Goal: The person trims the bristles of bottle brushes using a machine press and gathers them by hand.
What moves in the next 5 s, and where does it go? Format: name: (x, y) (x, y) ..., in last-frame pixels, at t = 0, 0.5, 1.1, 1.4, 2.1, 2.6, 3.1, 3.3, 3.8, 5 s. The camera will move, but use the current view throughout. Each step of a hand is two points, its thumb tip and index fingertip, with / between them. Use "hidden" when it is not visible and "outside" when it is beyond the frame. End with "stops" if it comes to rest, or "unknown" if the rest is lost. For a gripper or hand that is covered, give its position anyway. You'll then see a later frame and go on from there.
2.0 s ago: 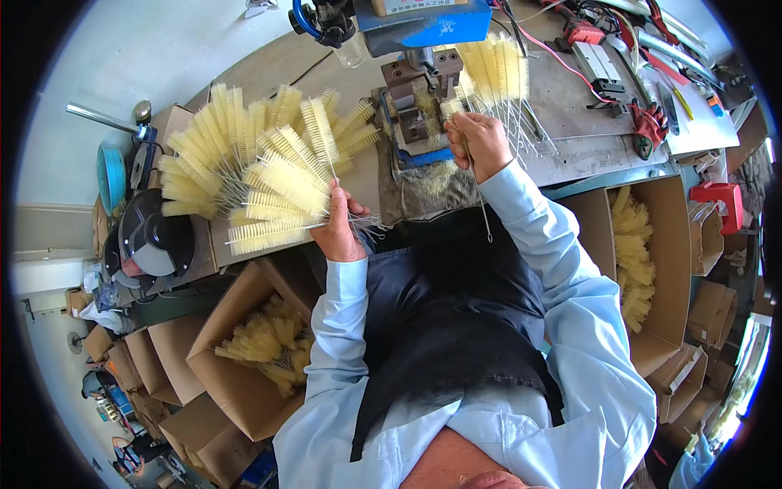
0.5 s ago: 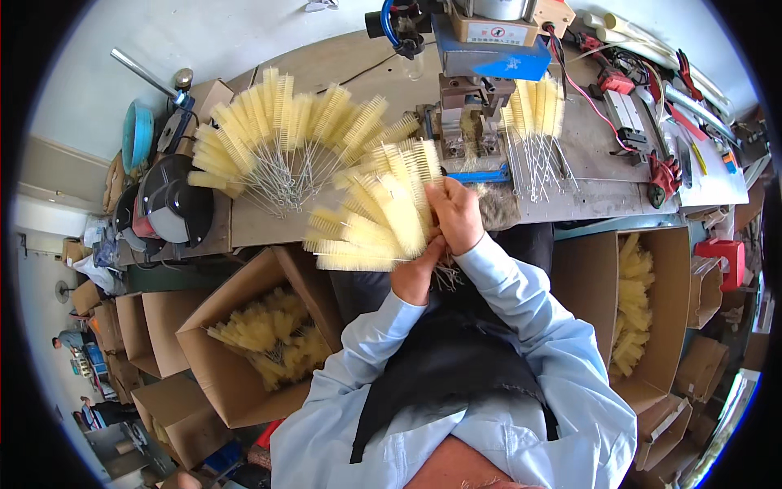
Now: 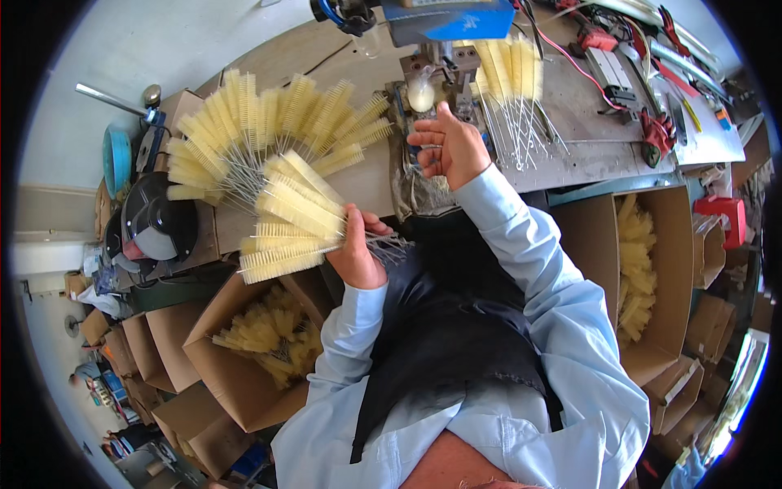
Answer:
bunch of yellow bottle brushes: (301, 218) (302, 171) (303, 171) (308, 168) (321, 175) (324, 208) (293, 218) (288, 204) (290, 190) (302, 187)
yellow bottle brush with wire handle: (420, 94) (421, 114) (467, 120) (468, 112) hidden hidden hidden hidden hidden hidden
yellow bottle brush with wire handle: hidden hidden hidden hidden hidden (431, 138) (406, 94) (406, 92) (417, 128) (472, 117)
left hand: (355, 208)/(357, 204) (339, 172)/(349, 163) (341, 183)/(347, 166) (350, 179)/(352, 167) (378, 189)/(369, 184) (390, 218)/(385, 214) (354, 215)/(348, 209) (348, 201)/(342, 196) (334, 192)/(341, 187) (350, 186)/(353, 178)
right hand: (445, 103)/(420, 127) (417, 116)/(408, 128) (473, 124)/(459, 144) (475, 111)/(463, 127) (505, 93)/(514, 81) (435, 138)/(427, 155) (444, 112)/(425, 129) (443, 93)/(403, 123) (422, 133)/(411, 149) (475, 120)/(469, 136)

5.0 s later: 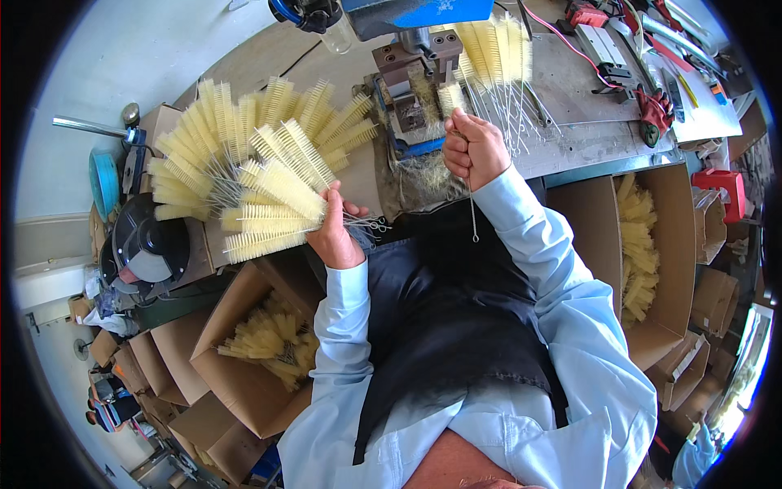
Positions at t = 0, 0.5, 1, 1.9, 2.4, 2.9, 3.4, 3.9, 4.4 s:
bunch of yellow bottle brushes: (283, 198) (290, 196) (340, 197) (269, 239) (266, 210) (279, 178) (281, 179) (292, 177) (339, 204)
yellow bottle brush with wire handle: (455, 106) (489, 59) hidden hidden hidden hidden hidden hidden hidden
yellow bottle brush with wire handle: hidden (330, 152) (396, 153) (397, 99) (397, 114) (449, 112) (452, 104) hidden hidden
left hand: (332, 192)/(335, 182) (345, 193)/(336, 183) (408, 207)/(407, 198) (318, 226)/(328, 216) (315, 200)/(319, 187) (319, 181)/(325, 168) (324, 181)/(325, 168) (332, 184)/(340, 186) (385, 214)/(395, 213)
right hand: (459, 109)/(453, 127) (492, 66)/(485, 76) (404, 149)/(399, 162) (426, 94)/(398, 119) (392, 118)/(382, 136) (456, 119)/(436, 141) (462, 103)/(455, 124) (514, 54)/(509, 59) (398, 141)/(391, 153)

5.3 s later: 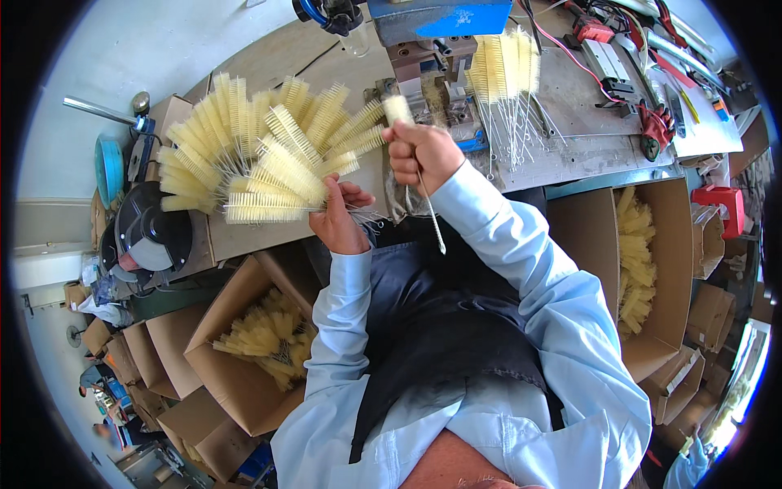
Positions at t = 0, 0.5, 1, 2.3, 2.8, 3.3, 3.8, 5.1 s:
bunch of yellow bottle brushes: (288, 178) (286, 175) (288, 173) (295, 172) (296, 168) (294, 177) (345, 185) (276, 195)
yellow bottle brush with wire handle: (400, 117) (461, 108) (457, 108) (465, 106) (464, 94) (488, 88) hidden hidden
yellow bottle brush with wire handle: hidden hidden hidden hidden hidden hidden (397, 145) (406, 107)
left hand: (327, 179)/(337, 175) (325, 180)/(338, 176) (327, 181)/(336, 172) (335, 181)/(339, 172) (335, 177)/(342, 167) (336, 187)/(336, 171) (404, 202)/(411, 198) (316, 191)/(330, 184)
right hand: (400, 117)/(389, 134) (465, 110)/(455, 130) (459, 113)/(454, 134) (467, 118)/(476, 130) (467, 111)/(473, 117) (495, 99)/(506, 111) (410, 168)/(420, 163) (438, 84)/(403, 120)

